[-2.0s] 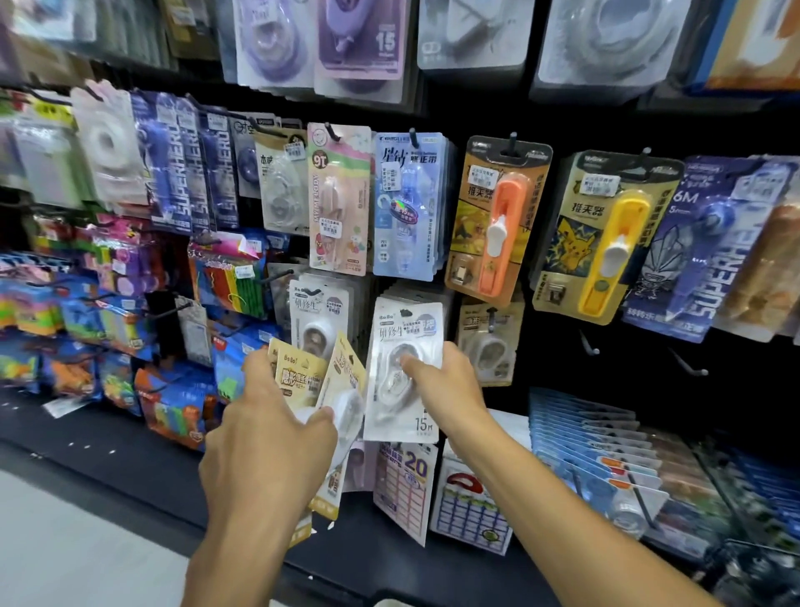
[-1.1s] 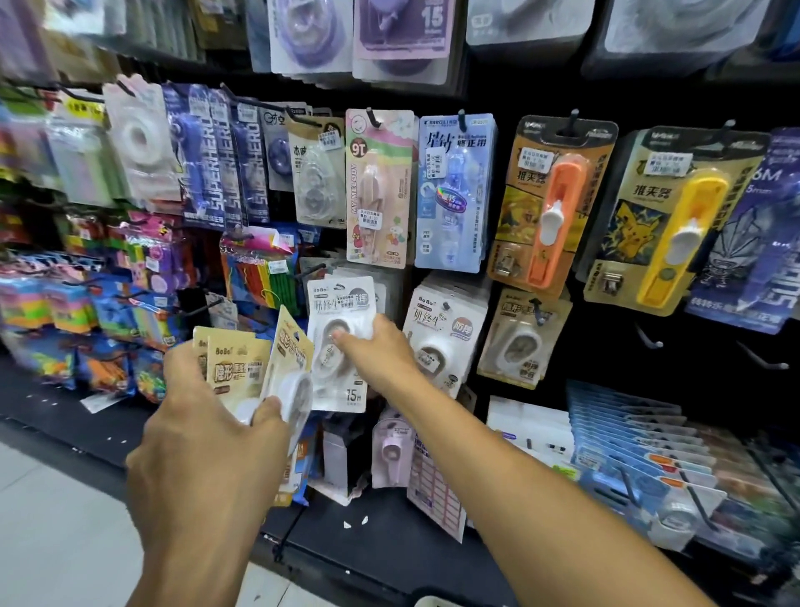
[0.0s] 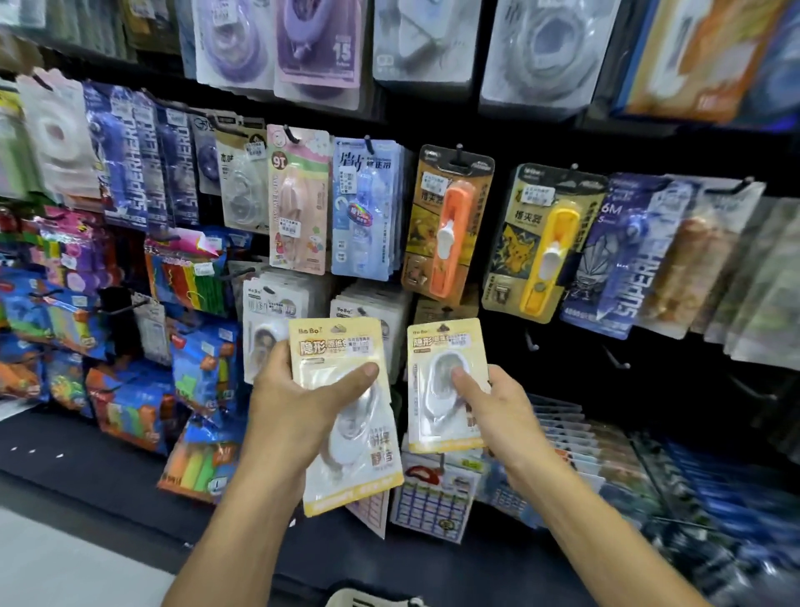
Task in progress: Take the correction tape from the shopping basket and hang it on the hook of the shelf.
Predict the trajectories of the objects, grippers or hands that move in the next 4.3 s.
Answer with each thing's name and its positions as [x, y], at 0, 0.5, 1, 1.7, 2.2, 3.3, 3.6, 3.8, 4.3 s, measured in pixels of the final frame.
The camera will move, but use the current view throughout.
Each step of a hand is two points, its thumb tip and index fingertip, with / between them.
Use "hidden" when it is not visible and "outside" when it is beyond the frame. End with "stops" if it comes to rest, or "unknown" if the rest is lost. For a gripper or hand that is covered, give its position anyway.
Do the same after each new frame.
yellow correction tape pack: [446, 384] [466, 316] hidden hidden hidden hidden hidden hidden hidden
yellow correction tape pack: [346, 413] [432, 394] [460, 355] hidden hidden hidden hidden hidden hidden
yellow correction tape pack: hidden [373, 435] [374, 387] [472, 431] stops
yellow correction tape pack: hidden hidden hidden hidden hidden outside outside outside [502, 453]
yellow correction tape pack: hidden hidden hidden hidden outside outside outside [488, 568] [479, 378]
yellow correction tape pack: hidden hidden hidden hidden outside outside outside outside [444, 581]
left hand: [378, 371]/[343, 343] [433, 396]/[414, 364] [388, 364]/[381, 343] [400, 333]/[386, 307] outside outside outside [502, 595]/[509, 575] [485, 503]/[466, 441]
right hand: [459, 360]/[458, 369] [445, 396]/[450, 388] [457, 374]/[485, 349] [465, 347]/[499, 330] outside outside [560, 605]/[553, 603] outside/[548, 562] [547, 477]/[547, 466]

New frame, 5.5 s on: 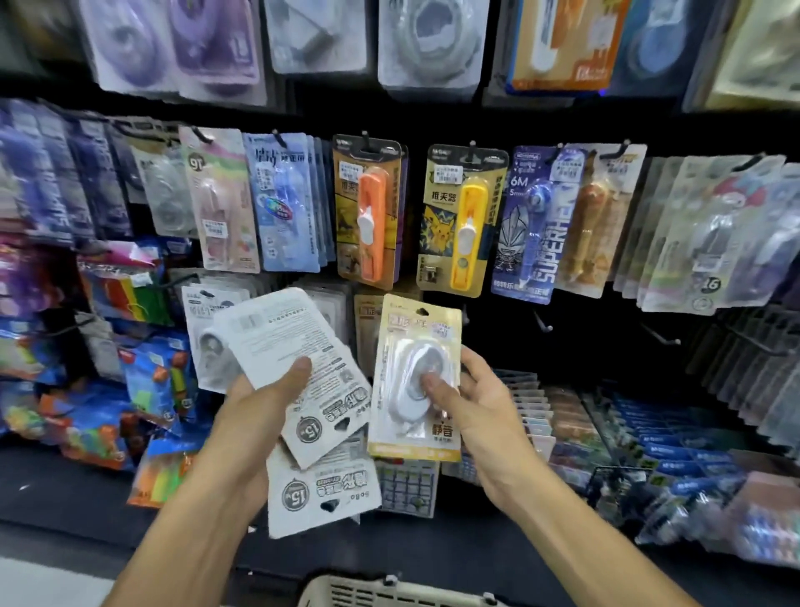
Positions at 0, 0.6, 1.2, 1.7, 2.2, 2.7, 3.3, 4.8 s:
yellow correction tape pack: [416, 378] [380, 332] [356, 277] hidden hidden hidden hidden hidden
yellow correction tape pack: [294, 369] [303, 321] [369, 361] [372, 340] [370, 334] hidden hidden hidden
yellow correction tape pack: [322, 482] [327, 460] [331, 438] [248, 348] [293, 351] [361, 335] [373, 214] [373, 214]
left hand: [309, 358]/[311, 342] [304, 353]/[298, 297] [330, 350]/[344, 340] [240, 322]/[241, 307] [291, 326]/[290, 312] [317, 324]/[318, 303] [343, 320]/[341, 298] outside
right hand: [419, 376]/[428, 346] [388, 325]/[398, 314] [368, 373]/[363, 348] [380, 338]/[376, 346] [364, 355]/[397, 334] [360, 331]/[373, 291] [398, 300]/[408, 251] outside

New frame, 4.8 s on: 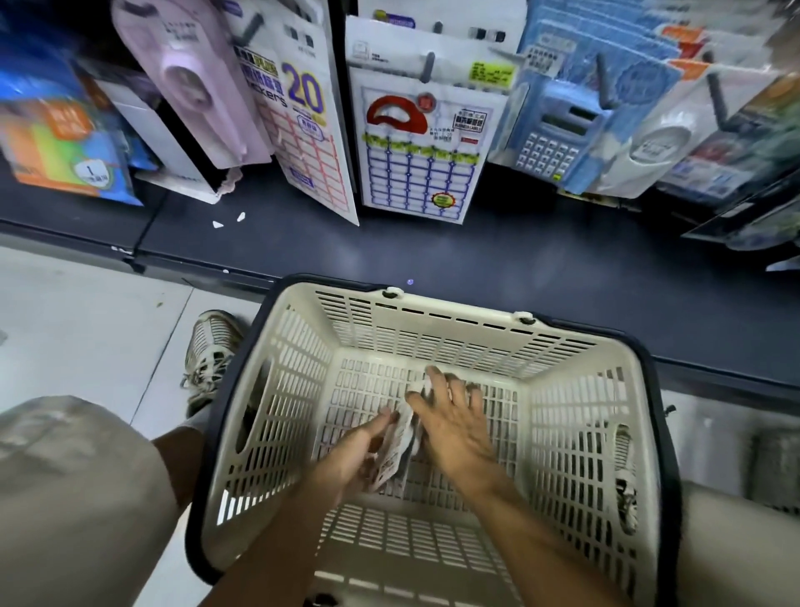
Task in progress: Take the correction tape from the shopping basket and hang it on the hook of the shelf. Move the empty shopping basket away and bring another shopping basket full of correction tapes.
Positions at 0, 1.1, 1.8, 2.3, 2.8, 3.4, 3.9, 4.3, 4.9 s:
yellow correction tape pack: [392, 448] [349, 75] hidden outside outside outside stops
beige shopping basket: [431, 451] [431, 451] [431, 451] [431, 451] [431, 451] [450, 486] [85, 524] outside hidden
left hand: [388, 404]/[410, 424] [471, 199]/[419, 98] unknown
right hand: [445, 428]/[406, 386] [545, 55]/[524, 242] unknown

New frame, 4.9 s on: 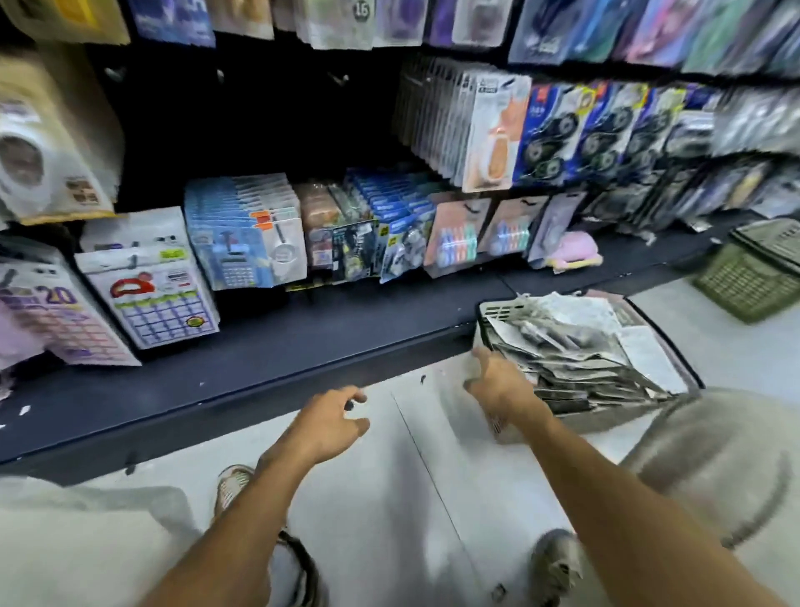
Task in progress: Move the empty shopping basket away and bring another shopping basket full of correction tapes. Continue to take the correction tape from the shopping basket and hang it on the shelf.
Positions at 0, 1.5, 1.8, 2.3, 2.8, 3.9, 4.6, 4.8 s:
bunch of white correction tape packs: hidden hidden hidden [356, 332] [290, 346] [334, 372] [353, 392] [361, 381]
left hand: [368, 419]/[369, 398] [312, 393]/[320, 393] [326, 375]/[329, 374] [351, 337]/[330, 317] [301, 318]/[293, 311] [343, 358]/[327, 342] [383, 379]/[366, 351] [376, 357]/[363, 348]
right hand: [480, 383]/[490, 365] [436, 367]/[427, 358] [447, 362]/[414, 344] [373, 317]/[374, 332] [380, 416]/[359, 400] [420, 337]/[414, 343] [384, 372]/[388, 338] [386, 347]/[395, 327]

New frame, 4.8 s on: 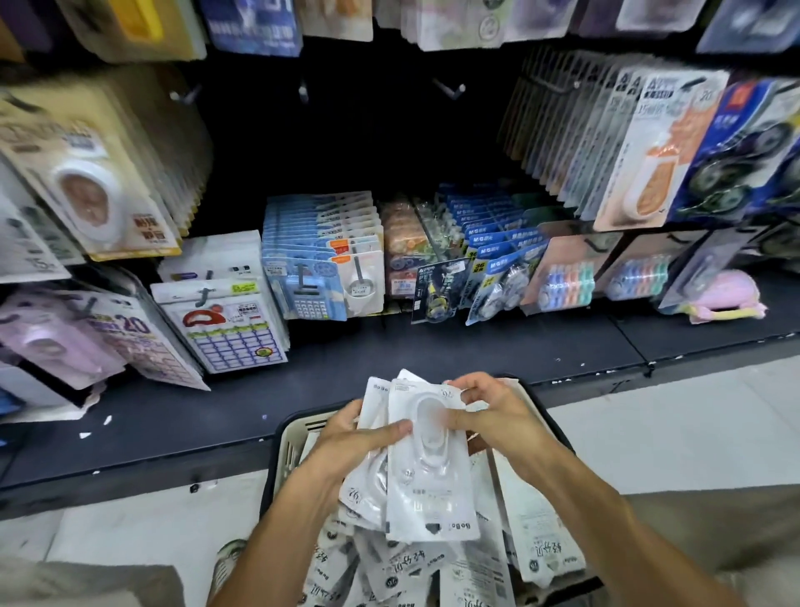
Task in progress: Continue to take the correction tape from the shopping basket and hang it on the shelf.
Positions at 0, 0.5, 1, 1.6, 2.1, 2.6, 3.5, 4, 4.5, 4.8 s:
bunch of white correction tape packs: [394, 457] [386, 391] [395, 393] [351, 359] [365, 390] [351, 393] [344, 399] [347, 383] [400, 419] [382, 412]
white 76m correction tape pack: hidden hidden hidden hidden hidden hidden hidden [515, 501] [435, 467] [406, 408]
left hand: [416, 435]/[401, 406] [390, 384]/[385, 366] [375, 368]/[376, 359] [356, 349]/[351, 339] [388, 383]/[372, 376] [374, 384]/[342, 389] [366, 386]/[342, 372] [373, 377]/[330, 357] [431, 437]/[418, 406] [405, 422]/[394, 395]
right hand: [431, 415]/[445, 383] [458, 361]/[478, 326] [447, 362]/[453, 353] [362, 389]/[356, 400] [529, 437]/[511, 413] [496, 401]/[463, 376] [440, 551]/[470, 516] [505, 438]/[486, 437] [409, 407]/[411, 391] [474, 344]/[474, 338]

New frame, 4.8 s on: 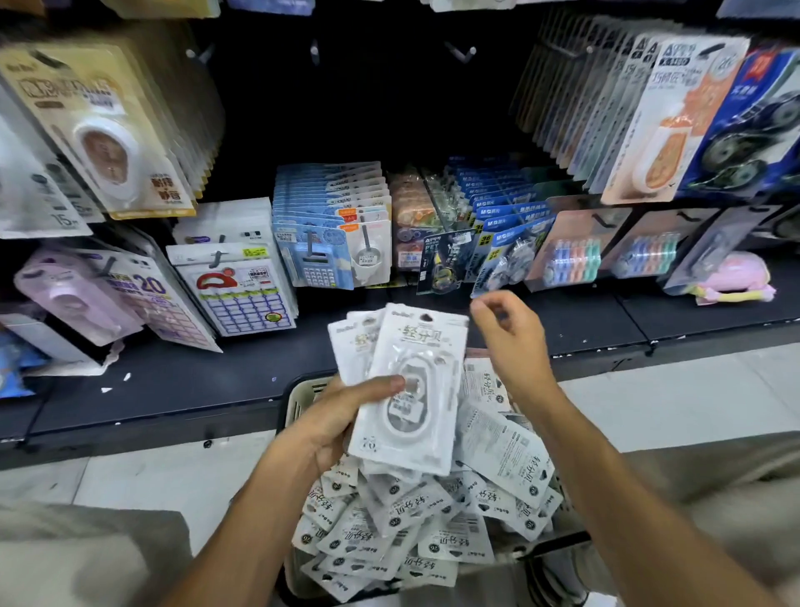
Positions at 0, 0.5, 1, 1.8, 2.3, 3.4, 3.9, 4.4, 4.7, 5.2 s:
bunch of white correction tape packs: [388, 390] [356, 375] [294, 273] [14, 159] outside [55, 211] [100, 222] outside outside [94, 197]
white 76m correction tape pack: hidden [461, 425] [464, 314] [235, 158] [225, 143] hidden hidden hidden hidden hidden
white 76m correction tape pack: [410, 388] [378, 367] [327, 263] [53, 145] outside [212, 127] [205, 103] [198, 130] [207, 101] [98, 12]
left hand: [409, 399]/[399, 377] [378, 364]/[363, 345] [314, 262]/[290, 234] [35, 150]/[7, 100] outside [30, 160]/[51, 142] [61, 169]/[156, 194] outside outside/[22, 133] [55, 147]/[100, 143]
right hand: [475, 331]/[475, 325] [476, 390]/[484, 412] [472, 325]/[491, 294] [235, 150]/[229, 102] [238, 136]/[216, 84] [255, 140]/[251, 148] [234, 122]/[236, 123] [239, 150]/[227, 128] [228, 117]/[258, 85] [108, 153]/[130, 118]

